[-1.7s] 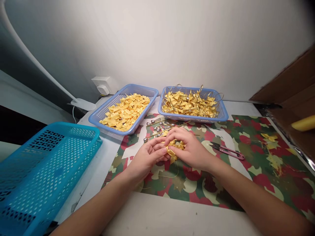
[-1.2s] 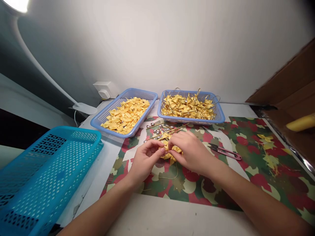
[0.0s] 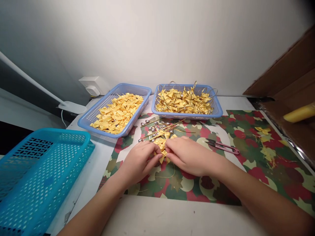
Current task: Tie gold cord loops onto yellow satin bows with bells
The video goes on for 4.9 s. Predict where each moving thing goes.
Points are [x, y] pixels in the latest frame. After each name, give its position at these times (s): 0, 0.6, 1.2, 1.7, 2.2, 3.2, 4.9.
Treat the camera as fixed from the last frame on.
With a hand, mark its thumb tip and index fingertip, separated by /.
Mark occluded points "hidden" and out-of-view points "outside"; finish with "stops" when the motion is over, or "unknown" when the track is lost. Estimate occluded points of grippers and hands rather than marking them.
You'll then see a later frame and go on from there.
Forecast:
bunch of yellow satin bows: [163, 145] [164, 148] [169, 143] [168, 139] [168, 140] [160, 139] [160, 139]
thin gold cord: [167, 177] [167, 177] [167, 177] [167, 177] [167, 177] [221, 188] hidden
left hand: [160, 154]/[158, 159] [152, 144]/[150, 149] [162, 152]/[168, 147] [165, 160]/[178, 152] [162, 153]/[167, 148] [223, 190]/[213, 205] [182, 139]/[184, 136]
right hand: [168, 152]/[175, 157] [170, 144]/[171, 146] [185, 148]/[179, 143] [180, 127]/[178, 121] [207, 160]/[211, 160] [229, 174]/[225, 179] unknown

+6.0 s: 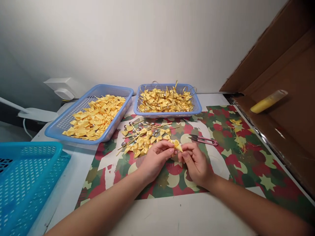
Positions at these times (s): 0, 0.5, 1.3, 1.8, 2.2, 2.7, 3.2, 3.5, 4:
left hand: [176, 150]/[173, 148] [175, 150]/[175, 146] [174, 149]/[178, 143] [175, 151]/[177, 142] stops
right hand: [184, 152]/[181, 152] [184, 155]/[181, 156] [182, 156]/[181, 160] stops

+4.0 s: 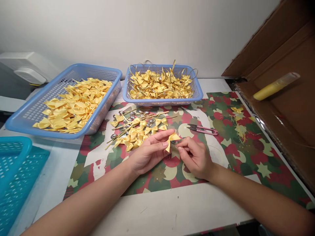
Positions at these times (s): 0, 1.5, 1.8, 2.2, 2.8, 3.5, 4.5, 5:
left hand: [169, 143]/[174, 131] [169, 143]/[173, 135] [170, 144]/[173, 136] [170, 146]/[174, 138] [169, 145]/[173, 136] stops

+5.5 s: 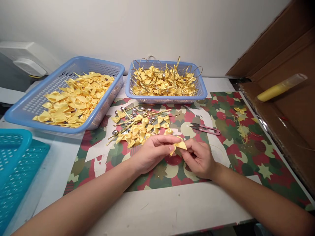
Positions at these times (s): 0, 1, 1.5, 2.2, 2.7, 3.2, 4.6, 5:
yellow satin bow: [176, 146] [176, 141] [173, 138] [174, 141] [174, 141] [175, 144] [172, 146] [172, 146]
left hand: [177, 148]/[179, 140] [175, 144]/[175, 136] [175, 144]/[174, 131] [173, 143]/[175, 135] [174, 144]/[175, 134] [175, 148]/[177, 138] [174, 145]/[176, 141] [174, 145]/[177, 141]
right hand: [183, 150]/[185, 156] [182, 143]/[177, 146] [183, 144]/[181, 150] [182, 146]/[181, 153] [182, 146]/[182, 155] [182, 147]/[182, 156] [180, 148]/[179, 155] [180, 147]/[179, 154]

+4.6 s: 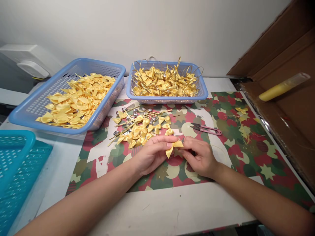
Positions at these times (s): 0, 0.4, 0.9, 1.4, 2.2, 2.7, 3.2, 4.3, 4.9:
left hand: [175, 146]/[178, 141] [175, 146]/[178, 141] [176, 147]/[177, 141] [177, 145]/[178, 139] [176, 143]/[177, 137] [177, 144]/[176, 138] [177, 145]/[177, 138] [175, 143]/[174, 136] [175, 144]/[174, 136]
right hand: [181, 148]/[180, 155] [181, 147]/[180, 154] [181, 148]/[179, 153] [179, 147]/[177, 151] [178, 144]/[175, 153] [177, 145]/[175, 153] [176, 145]/[174, 154] [183, 145]/[181, 152] [183, 146]/[181, 153]

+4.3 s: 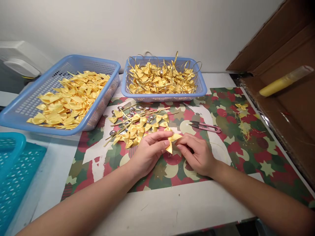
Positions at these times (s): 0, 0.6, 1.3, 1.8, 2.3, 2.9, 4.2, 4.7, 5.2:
yellow satin bow: [171, 141] [172, 141] [171, 142] [171, 142] [172, 142] [173, 145] [174, 143] [175, 142] [177, 149]
thin gold cord: [177, 145] [177, 145] [177, 145] [177, 145] hidden hidden hidden [184, 136] [177, 144]
left hand: [172, 142]/[172, 135] [173, 143]/[172, 135] [172, 143]/[172, 135] [172, 143]/[172, 135] [173, 144]/[172, 136] [174, 146]/[174, 137] [176, 145]/[175, 138] [177, 145]/[176, 137] [183, 150]/[184, 142]
right hand: [181, 144]/[179, 152] [181, 145]/[179, 152] [181, 144]/[180, 152] [181, 144]/[181, 152] [180, 145]/[179, 152] [178, 145]/[176, 150] [176, 143]/[172, 150] [191, 139]/[188, 135] [179, 143]/[176, 147]

